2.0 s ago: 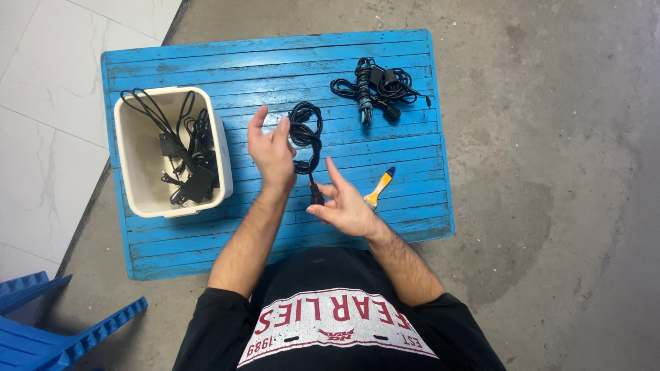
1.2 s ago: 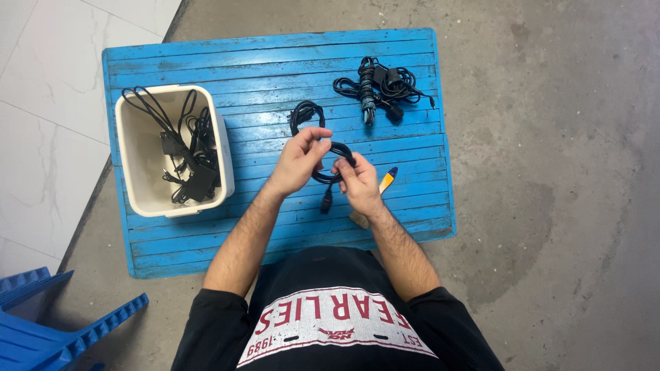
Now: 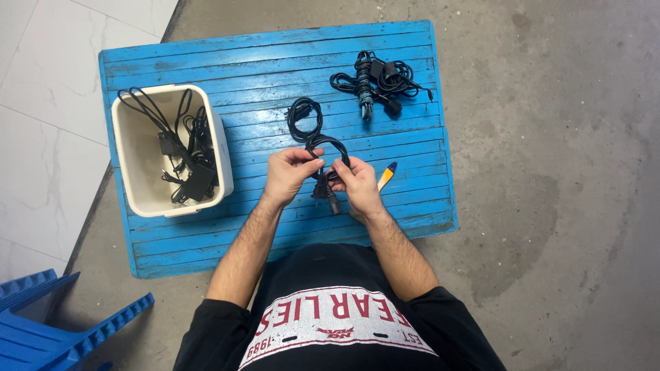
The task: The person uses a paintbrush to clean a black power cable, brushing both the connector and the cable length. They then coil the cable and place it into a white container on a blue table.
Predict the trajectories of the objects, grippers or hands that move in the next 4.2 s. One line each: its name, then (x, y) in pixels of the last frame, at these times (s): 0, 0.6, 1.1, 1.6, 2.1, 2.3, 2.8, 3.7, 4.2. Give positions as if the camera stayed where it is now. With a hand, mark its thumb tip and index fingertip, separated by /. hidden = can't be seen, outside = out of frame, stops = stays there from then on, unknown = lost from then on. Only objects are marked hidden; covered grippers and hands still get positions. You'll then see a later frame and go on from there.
coiled black power cable: (327, 162) (323, 162) (325, 159) (325, 180) (327, 191) (324, 193) (313, 184) (299, 206) (305, 218)
left hand: (318, 164)/(315, 160) (312, 151)/(308, 137) (315, 168)/(315, 151) (310, 202)/(319, 177) (323, 225)/(328, 195) (314, 220)/(322, 191) (273, 177)/(302, 191) (235, 202)/(288, 210) (280, 214)/(274, 219)
right hand: (338, 161)/(332, 165) (321, 207)/(331, 164) (325, 190)/(334, 154) (338, 200)/(321, 174) (360, 218)/(321, 192) (351, 217)/(323, 198) (332, 201)/(319, 193) (324, 226)/(312, 218) (321, 233)/(315, 228)

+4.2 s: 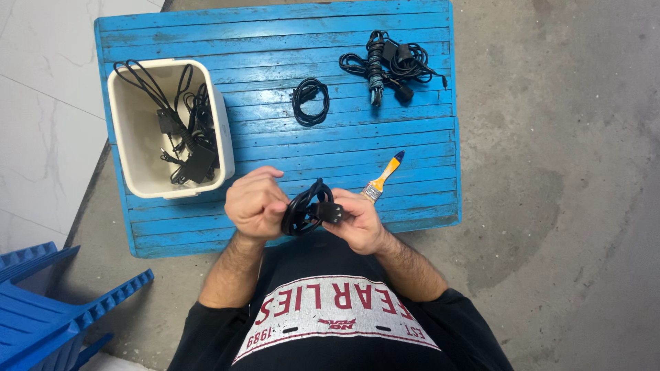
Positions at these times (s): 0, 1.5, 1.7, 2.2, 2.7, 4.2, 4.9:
coiled black power cable: (309, 208) (329, 186) (332, 185) (331, 192) (313, 185) (341, 185) (345, 187)
left hand: (284, 206)/(277, 209) (314, 192)/(312, 194) (315, 189)/(311, 193) (316, 195)/(310, 199) (312, 198)/(291, 192) (327, 184)/(326, 194) (347, 215)/(346, 188)
right hand: (325, 223)/(319, 217) (345, 195)/(347, 149) (369, 183)/(354, 146) (366, 160)/(328, 172) (321, 200)/(310, 183) (335, 183)/(341, 161) (369, 155)/(357, 155)

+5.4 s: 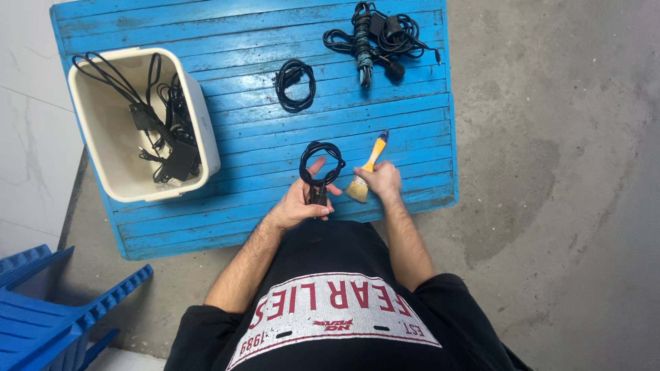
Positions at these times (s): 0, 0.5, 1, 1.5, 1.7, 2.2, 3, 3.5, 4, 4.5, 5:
coiled black power cable: (321, 168) (319, 168) (325, 168) (321, 165) (301, 146) (336, 171) (340, 169) (335, 170) (332, 173) (339, 189) (330, 168)
yellow-handled paintbrush: (369, 166) (393, 190) (403, 199) (385, 211) (388, 203) (367, 222) (371, 223) (389, 231) (410, 230) (446, 197) (359, 253)
left hand: (327, 211)/(323, 158) (323, 208)/(329, 156) (325, 212)/(334, 161) (321, 211)/(335, 156) (310, 189)/(313, 137) (331, 212)/(339, 162) (328, 211)/(335, 160) (317, 215)/(333, 162) (309, 221)/(331, 167) (329, 216)/(329, 193) (309, 190)/(318, 165)
right hand: (352, 169)/(372, 175) (379, 194)/(380, 183) (385, 190)/(382, 185) (360, 199)/(364, 190) (376, 187)/(378, 186) (369, 198)/(373, 192) (367, 205)/(372, 191) (373, 213)/(381, 201) (384, 215)/(392, 201) (430, 187)/(424, 181) (349, 234)/(354, 220)

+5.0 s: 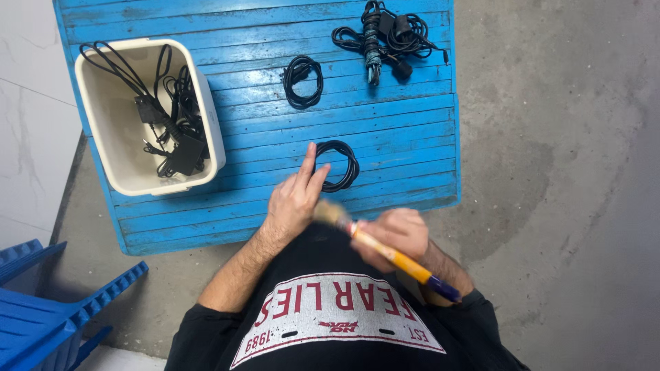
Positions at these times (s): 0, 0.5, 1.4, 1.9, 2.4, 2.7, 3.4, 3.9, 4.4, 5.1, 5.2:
coiled black power cable: (336, 167) (332, 169) (324, 174) (332, 155) (328, 153) (322, 156) (329, 175) (330, 166) (323, 173) stops
yellow-handled paintbrush: (386, 250) (427, 193) (402, 184) (405, 202) (406, 199) (425, 179) (388, 182) (375, 197) (395, 188) (397, 215) (376, 231)
left hand: (314, 189)/(325, 164) (304, 174)/(306, 152) (308, 170)/(315, 156) (309, 172)/(306, 141) (309, 177)/(299, 145) (311, 176)/(294, 146) (314, 202)/(330, 173) (307, 209)/(327, 181) (306, 216)/(323, 176) (309, 220)/(319, 171) (306, 225)/(320, 174)
right hand: (359, 233)/(364, 219) (391, 174)/(391, 173) (366, 171)/(376, 158) (379, 185)/(379, 190) (367, 193)/(372, 187) (389, 178)/(392, 176) (359, 172)/(368, 170) (337, 194)/(339, 179) (358, 166)/(359, 167) (356, 204)/(360, 192) (346, 229)/(350, 213)

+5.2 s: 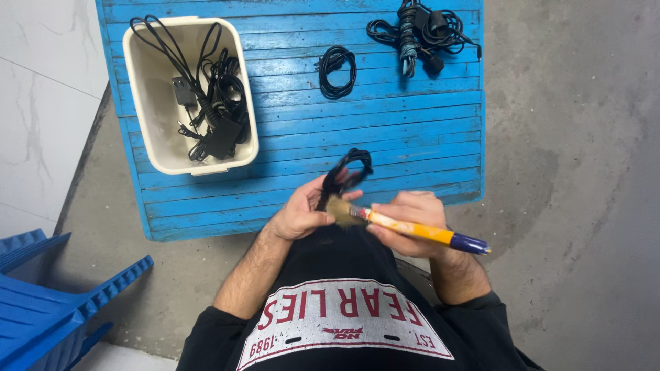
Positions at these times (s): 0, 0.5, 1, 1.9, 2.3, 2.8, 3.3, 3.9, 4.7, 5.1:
coiled black power cable: (345, 176) (350, 182) (346, 179) (335, 164) (335, 178) (338, 189) (347, 200) (347, 179) (336, 167) (321, 159)
yellow-handled paintbrush: (406, 228) (390, 246) (405, 231) (403, 225) (480, 191) (467, 177) (443, 170) (397, 187) (418, 216) (415, 212)
left hand: (330, 222)/(344, 173) (336, 219)/(336, 161) (331, 217)/(336, 161) (320, 208)/(336, 165) (306, 215)/(339, 177) (308, 226)/(342, 190) (331, 227)/(357, 197) (332, 220)/(341, 175) (323, 215)/(334, 165) (299, 201)/(325, 162)
right hand: (376, 225)/(381, 210) (367, 242)/(362, 219) (374, 228)/(377, 208) (384, 214)/(394, 205) (451, 181)/(454, 165) (426, 179)/(422, 162) (387, 174)/(390, 155) (378, 165)/(385, 152) (379, 209)/(386, 199) (388, 193)/(400, 185)

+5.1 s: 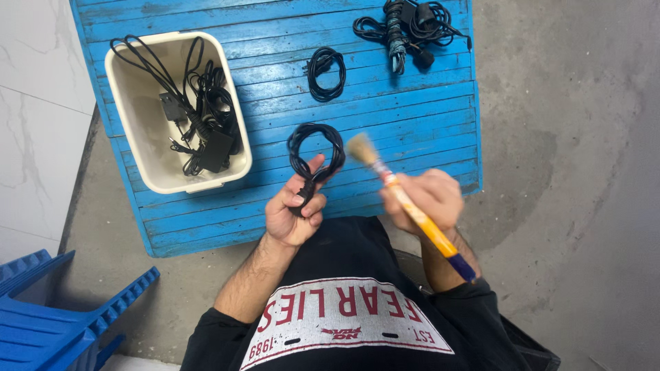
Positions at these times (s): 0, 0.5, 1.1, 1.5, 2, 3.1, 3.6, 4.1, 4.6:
coiled black power cable: (315, 158) (314, 158) (323, 166) (316, 171) (330, 198) (331, 158) (333, 165) (328, 164) (316, 150)
yellow-handled paintbrush: (411, 208) (407, 214) (409, 224) (452, 183) (446, 168) (419, 203) (418, 203) (409, 208) (386, 219)
left hand: (295, 202)/(319, 161) (303, 205)/(323, 158) (307, 214)/(328, 164) (314, 213)/(318, 170) (323, 218)/(329, 191) (322, 196)/(311, 148) (326, 202)/(320, 156) (316, 207)/(322, 158) (303, 200)/(314, 153)
right hand: (384, 190)/(395, 182) (376, 197)/(388, 190) (378, 212)/(387, 194) (416, 167)/(421, 167) (421, 167)/(418, 154) (384, 178)/(387, 180) (375, 185)/(380, 182) (369, 209)/(373, 190) (370, 205)/(379, 194)

